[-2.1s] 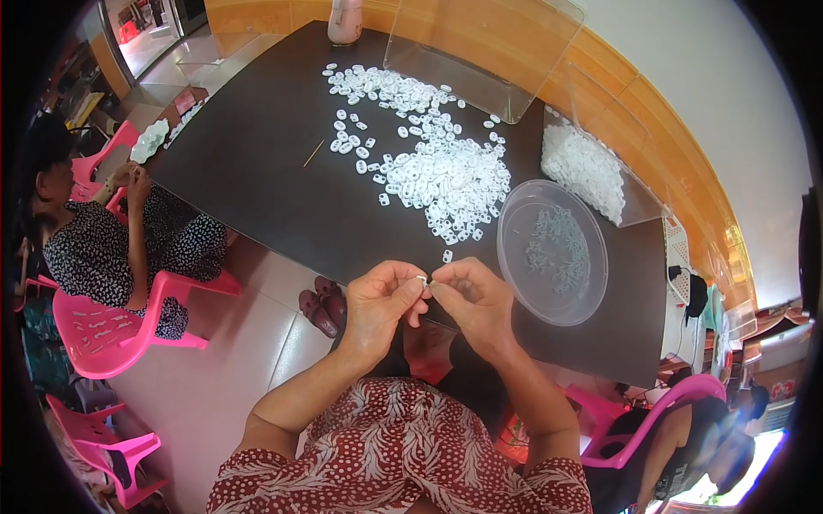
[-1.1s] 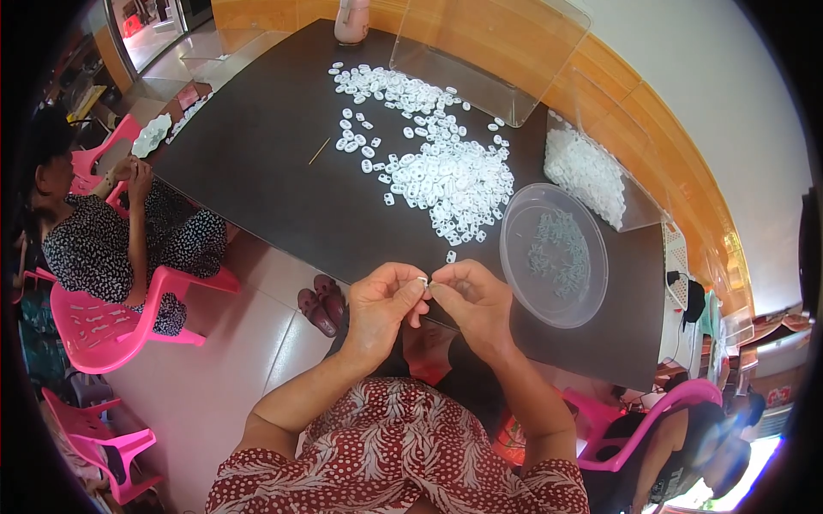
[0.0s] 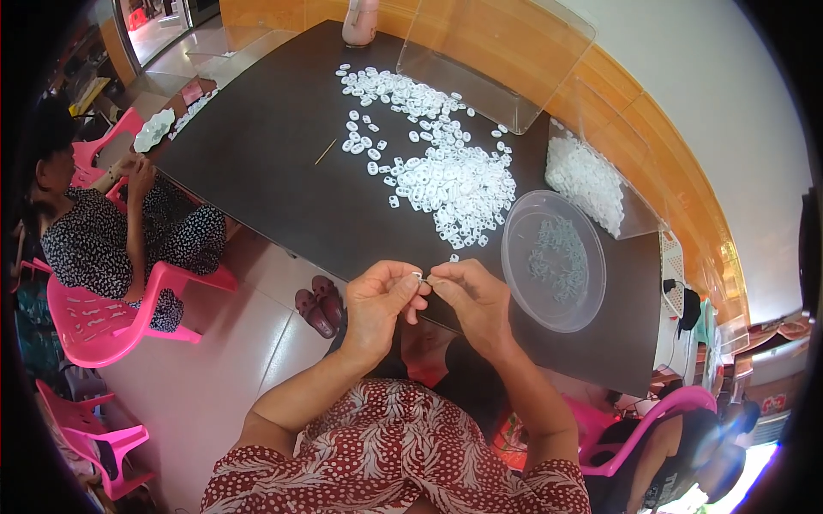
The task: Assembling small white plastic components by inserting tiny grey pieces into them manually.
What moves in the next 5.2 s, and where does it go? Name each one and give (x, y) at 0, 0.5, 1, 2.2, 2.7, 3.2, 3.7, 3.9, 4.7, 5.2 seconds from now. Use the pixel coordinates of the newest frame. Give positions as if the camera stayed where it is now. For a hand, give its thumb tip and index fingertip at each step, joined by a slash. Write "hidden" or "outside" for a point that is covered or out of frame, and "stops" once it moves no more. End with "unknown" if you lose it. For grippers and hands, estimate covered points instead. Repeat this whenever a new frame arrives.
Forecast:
white plastic insert: (417, 275) (411, 247) (394, 238) (396, 242) (395, 240) (400, 236) (414, 241) (413, 246) (415, 262) (411, 264)
tiny grey spring: (424, 280) (420, 250) (401, 241) (404, 245) (404, 244) (408, 239) (417, 247) (421, 251) hidden hidden
white oval plastic shell: hidden hidden hidden hidden hidden (440, 220) (431, 244) (437, 244) (420, 255) (423, 249)
left hand: (413, 276)/(419, 273) (409, 246)/(412, 244) (390, 237)/(394, 236) (393, 241)/(397, 238) (392, 239)/(396, 238) (397, 234)/(402, 234) (409, 242)/(414, 239) (408, 248)/(412, 243) (411, 263)/(414, 254) (407, 263)/(410, 254)
right hand: (437, 283)/(437, 274) (476, 254)/(477, 248) (452, 234)/(452, 224) (428, 237)/(433, 230) (426, 235)/(428, 229) (449, 217)/(441, 214) (441, 245)/(430, 235) (445, 248)/(438, 236) (432, 250)/(427, 249) (434, 248)/(430, 245)

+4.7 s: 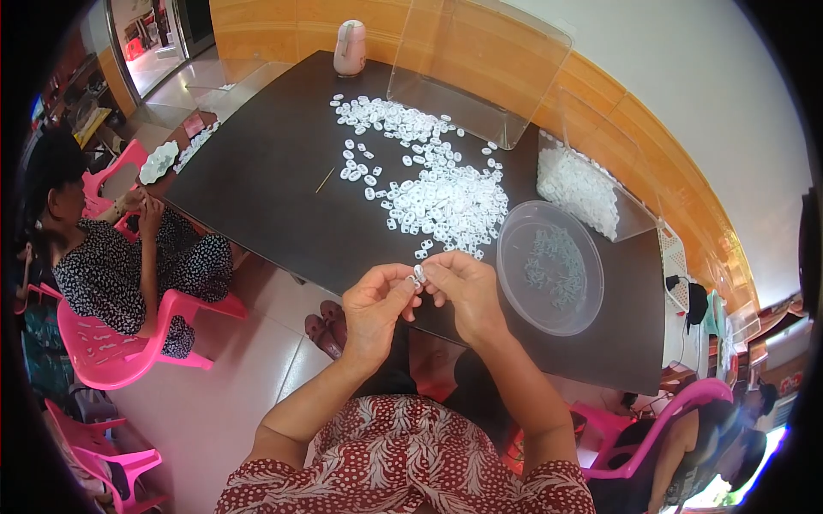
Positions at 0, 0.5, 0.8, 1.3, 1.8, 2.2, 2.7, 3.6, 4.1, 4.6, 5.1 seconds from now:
white oval plastic shell: (419, 272) (421, 266) (420, 268) (414, 272) (415, 280) (418, 281) (420, 287) (411, 296) (415, 301) (417, 302) (452, 264)
left hand: (410, 280)/(413, 271) (406, 280)/(410, 272) (405, 280)/(408, 274) (405, 281)/(407, 274) (410, 286)/(416, 267) (410, 285)/(416, 269) (410, 293)/(416, 272) (400, 300)/(403, 284) (405, 307)/(409, 292) (406, 306)/(407, 297) (412, 281)/(414, 252)
right hand: (430, 267)/(425, 266) (431, 264)/(428, 262) (432, 266)/(431, 261) (424, 274)/(425, 267) (426, 281)/(423, 277) (418, 299)/(424, 275) (422, 300)/(428, 277) (411, 305)/(421, 281) (413, 305)/(425, 287) (415, 306)/(423, 290) (469, 265)/(470, 259)

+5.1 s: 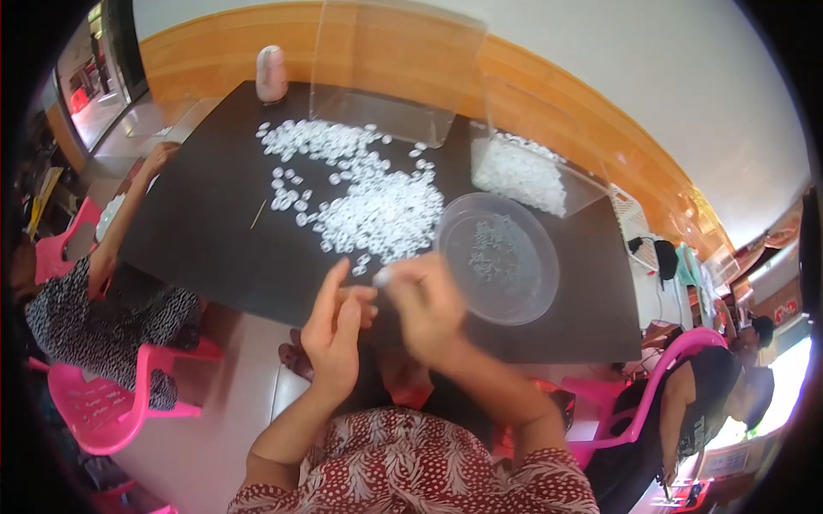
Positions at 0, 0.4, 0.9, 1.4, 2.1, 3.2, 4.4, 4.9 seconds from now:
white oval plastic shell: (382, 276) (574, 123) hidden hidden hidden hidden hidden hidden
white plastic insert: (343, 291) (343, 291) hidden hidden (385, 321) (372, 321) (339, 299) (335, 297)
tiny grey spring: hidden hidden hidden hidden (391, 312) (380, 319) (349, 298) (344, 297)
left hand: (347, 300)/(345, 271) (336, 290)/(338, 277) (346, 301)/(344, 295) (369, 302)/(366, 302) (376, 311)/(385, 306) (375, 323)/(375, 322) (337, 299)/(341, 296) (332, 297)/(337, 294)
right hand: (399, 274)/(399, 269) (574, 124)/(577, 118) (490, 233)/(487, 230) (456, 247)/(458, 245) (403, 318)/(400, 307) (385, 324)/(386, 313) (387, 248)/(367, 242) (367, 269)/(372, 264)

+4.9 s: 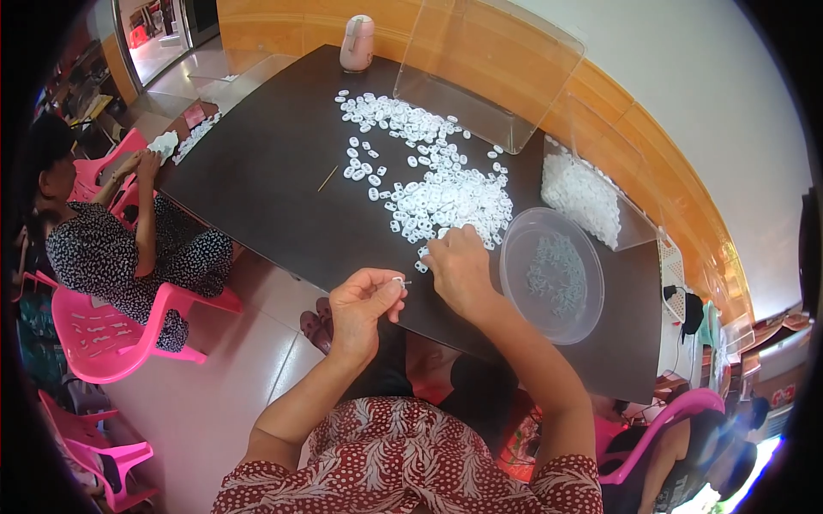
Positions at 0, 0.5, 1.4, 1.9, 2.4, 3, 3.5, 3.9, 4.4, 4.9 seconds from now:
white plastic insert: (399, 280) (400, 280) (419, 263) (416, 266) (415, 257) (419, 273) (415, 278) (413, 279) (414, 280) hidden
tiny grey spring: (408, 283) (409, 282) (418, 272) (423, 267) hidden hidden hidden hidden hidden hidden
white oval plastic shell: (423, 252) (424, 245) (429, 259) (432, 265) (438, 261) (435, 263) (426, 271) (424, 272) (421, 278) (425, 284)
left hand: (396, 280)/(400, 278) (397, 281)/(401, 278) (414, 263)/(416, 260) (410, 266)/(413, 262) (411, 261)/(411, 256) (417, 276)/(416, 269) (414, 281)/(415, 275) (412, 280)/(413, 275) (418, 282)/(416, 273) (425, 290)/(426, 274)
right hand: (430, 258)/(437, 255) (426, 256)/(430, 243) (435, 259)/(430, 252) (437, 265)/(436, 255) (442, 260)/(438, 250) (441, 261)/(433, 254) (434, 269)/(429, 261) (433, 269)/(427, 263) (429, 276)/(423, 270) (436, 285)/(433, 277)

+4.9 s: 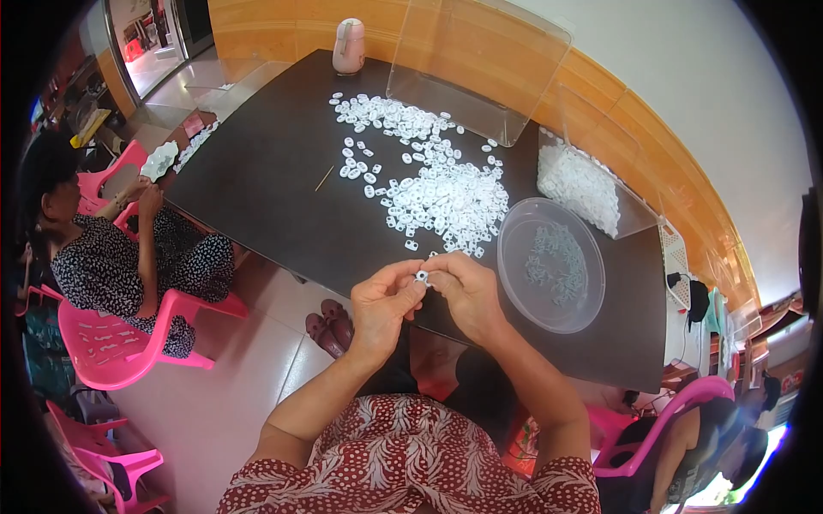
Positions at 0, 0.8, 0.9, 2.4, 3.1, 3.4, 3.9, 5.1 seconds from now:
white oval plastic shell: (422, 276) (428, 288) (429, 290) (417, 304) (414, 313) (419, 309) hidden hidden
white plastic insert: (411, 244) (411, 244) (411, 244) (411, 244) (411, 244) (411, 244) (411, 244) (428, 286)
left hand: (422, 282)/(422, 266) (417, 289)/(424, 273) (417, 291)/(425, 274) (408, 304)/(411, 288) (403, 316)/(408, 300) (407, 309)/(413, 300) (392, 245)/(395, 238) (425, 280)/(425, 277)
right hand: (433, 277)/(429, 269) (425, 304)/(433, 284) (424, 305)/(432, 285) (409, 316)/(417, 291) (408, 316)/(418, 297) (413, 311)/(421, 296) (609, 170)/(610, 164) (532, 272)/(531, 270)

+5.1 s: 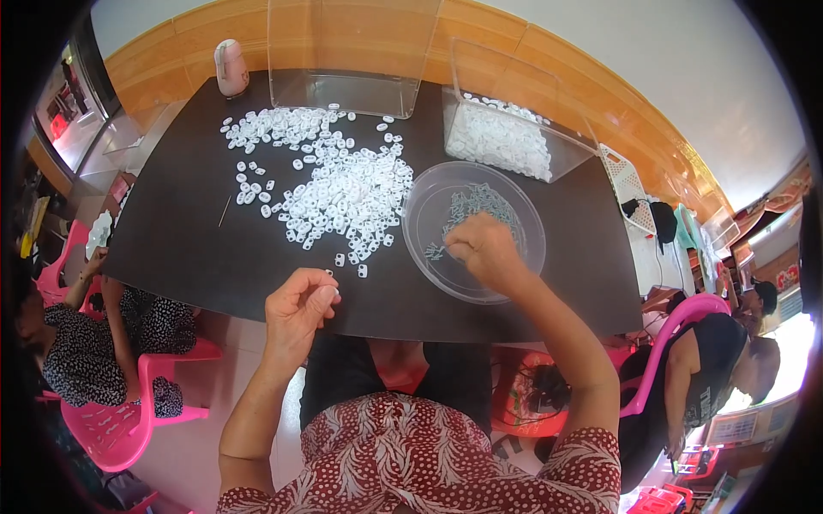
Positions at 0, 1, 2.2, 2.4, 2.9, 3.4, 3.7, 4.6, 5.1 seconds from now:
white plastic insert: (336, 293) (359, 303) (359, 299) (360, 302) (361, 303) (364, 305) hidden hidden hidden
left hand: (331, 289)/(333, 285) (354, 298)/(356, 293) (351, 288)/(355, 292) (352, 291)/(356, 294) (355, 296)/(360, 293) (363, 295)/(367, 292) (412, 260)/(411, 260) (436, 255)/(434, 250) (433, 258)/(431, 255)
right hand: (455, 245)/(453, 242) (439, 251)/(441, 251) (444, 239)/(446, 239) (444, 242)/(444, 240) (444, 246)/(441, 239) (444, 244)/(442, 233) (440, 249)/(438, 231) (450, 250)/(449, 230) (450, 255)/(446, 233)

